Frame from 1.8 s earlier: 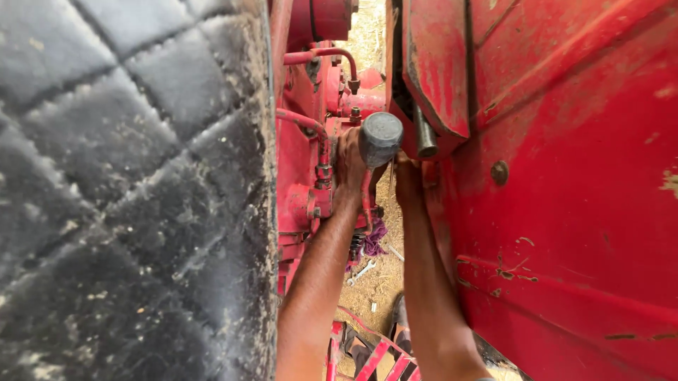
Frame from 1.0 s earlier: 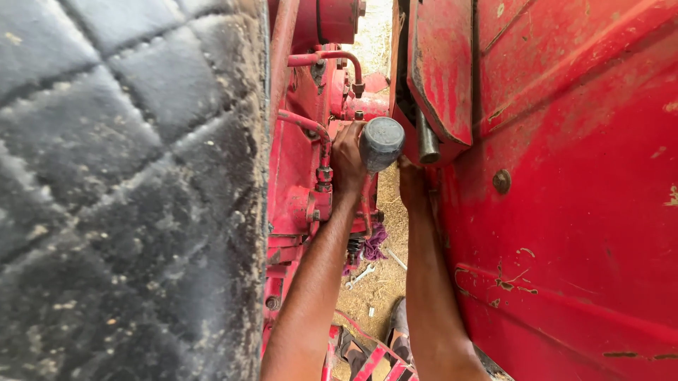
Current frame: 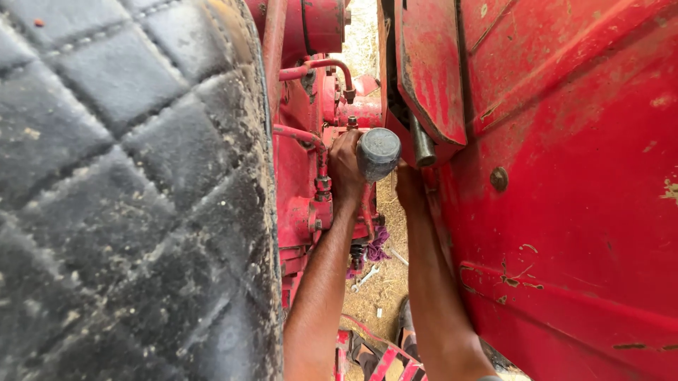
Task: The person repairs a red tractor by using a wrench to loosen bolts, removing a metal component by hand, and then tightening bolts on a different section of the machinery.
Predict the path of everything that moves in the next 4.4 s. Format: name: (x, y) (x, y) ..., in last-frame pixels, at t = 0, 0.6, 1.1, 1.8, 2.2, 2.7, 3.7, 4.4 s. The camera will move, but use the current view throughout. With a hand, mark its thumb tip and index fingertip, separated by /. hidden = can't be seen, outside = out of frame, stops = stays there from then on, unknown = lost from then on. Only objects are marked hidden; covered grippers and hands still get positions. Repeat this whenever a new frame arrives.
long metal ring wrench: (400, 165) (404, 225) (406, 245) (388, 154) (387, 155) (386, 160) (397, 224) (397, 214)
left hand: (364, 142)/(363, 135) (358, 141)/(362, 137) (357, 141)/(361, 139) (370, 203)/(357, 157) (370, 191)/(355, 158) (366, 189)/(355, 158) stops
right hand: (400, 157)/(395, 161) (392, 164)/(392, 166) (391, 183)/(396, 177) (384, 157)/(390, 143) (382, 157)/(388, 150) (388, 161)/(390, 159) (395, 171)/(395, 169) (384, 171)/(386, 172)

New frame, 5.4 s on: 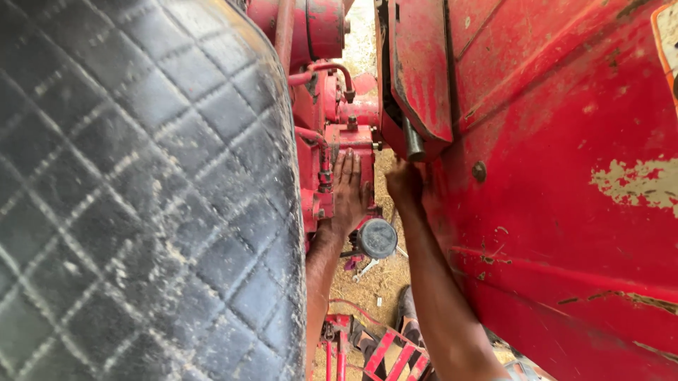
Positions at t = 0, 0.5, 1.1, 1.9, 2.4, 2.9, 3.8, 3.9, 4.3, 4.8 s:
long metal ring wrench: (394, 210) (386, 154) (385, 157) (400, 169) (398, 210) (385, 157) stops
right hand: (395, 158)/(399, 159) (388, 156)/(392, 139) (384, 153)/(391, 140) (397, 163)/(399, 167) (385, 158)/(387, 155) (386, 150)/(384, 143) (394, 160)/(392, 147) (393, 158)/(392, 147) (394, 158)/(393, 146) (392, 158)/(387, 149)

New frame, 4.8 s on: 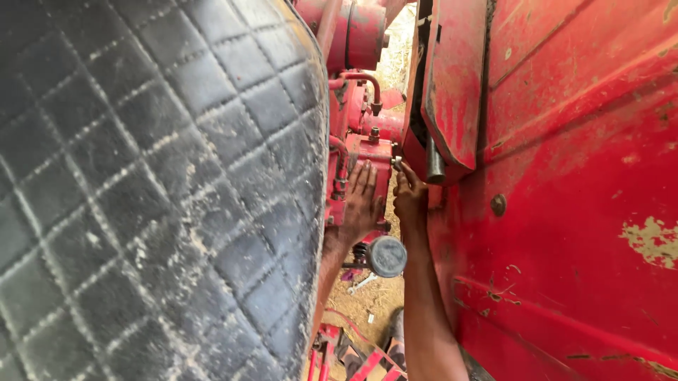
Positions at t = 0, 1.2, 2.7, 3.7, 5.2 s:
long metal ring wrench: (398, 169) (392, 180) (388, 368) (394, 166) (392, 187)
left hand: (379, 195)/(372, 166) (388, 173)/(387, 167) (385, 174)/(382, 160) (375, 204)/(360, 201) (365, 193)/(351, 192)
right hand: (401, 172)/(397, 162) (399, 172)/(392, 175) (401, 290)/(393, 302) (412, 168)/(407, 157) (399, 151)/(393, 151)

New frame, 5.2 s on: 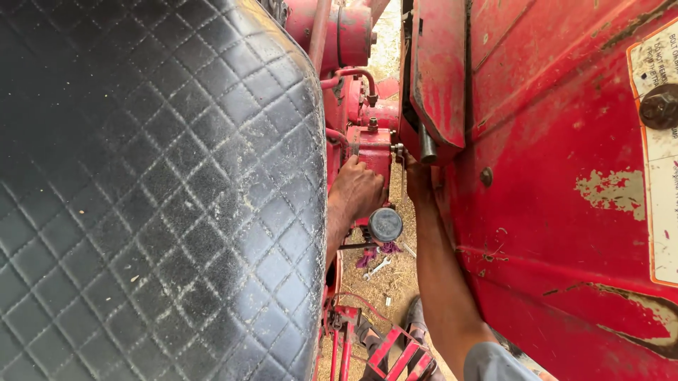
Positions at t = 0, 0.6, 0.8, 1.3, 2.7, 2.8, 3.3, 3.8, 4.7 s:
long metal ring wrench: (403, 182) (405, 165) (404, 201) (402, 180) (404, 188) (403, 181) (408, 202) (409, 204) (403, 204)
right hand: (406, 148)/(401, 149) (407, 150)/(407, 145) (404, 151)/(398, 154) (404, 149)/(400, 151) (407, 153)/(403, 157) (408, 152)/(403, 156) (413, 156)/(407, 157) (403, 151)/(399, 159) (407, 160)/(401, 165)

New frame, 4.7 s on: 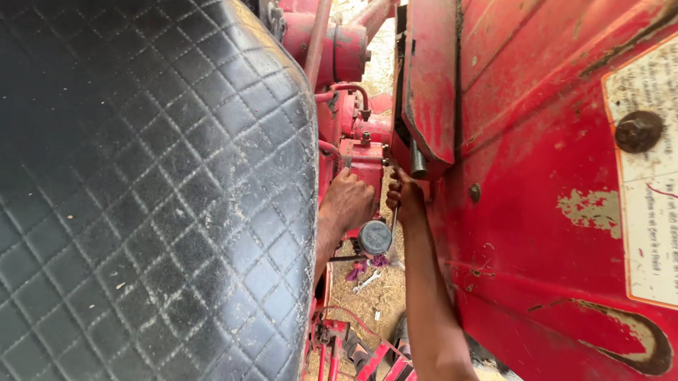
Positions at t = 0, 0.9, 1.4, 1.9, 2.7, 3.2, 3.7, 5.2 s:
long metal ring wrench: (395, 214) (394, 212) (394, 181) (392, 213) (396, 216) (390, 172) (393, 200) (398, 213)

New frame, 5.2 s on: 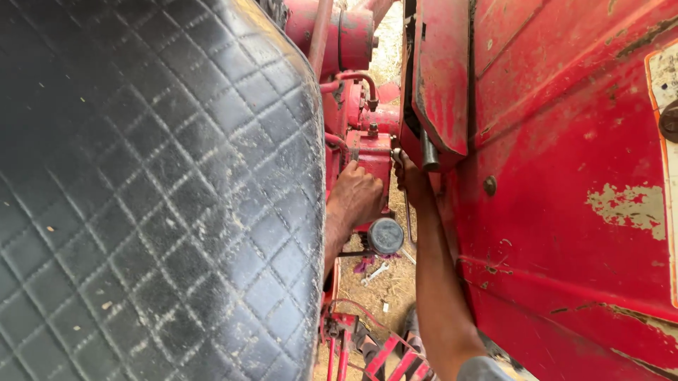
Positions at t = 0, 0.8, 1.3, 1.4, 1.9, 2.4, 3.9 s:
long metal ring wrench: (407, 203) (405, 205) (403, 169) (403, 164) (403, 161) (401, 159) (404, 190)
left hand: (381, 195)/(368, 195) (381, 195)/(369, 194) (384, 193)/(372, 195) (385, 194)/(372, 195) (386, 198)/(373, 199) (382, 198)/(370, 197) (403, 162)/(400, 158)
right hand: (404, 152)/(396, 163) (407, 154)/(399, 167) (407, 163)/(403, 170) (405, 164)/(403, 168) (408, 157)/(413, 147) (402, 152)/(409, 140) (413, 187)/(404, 212)

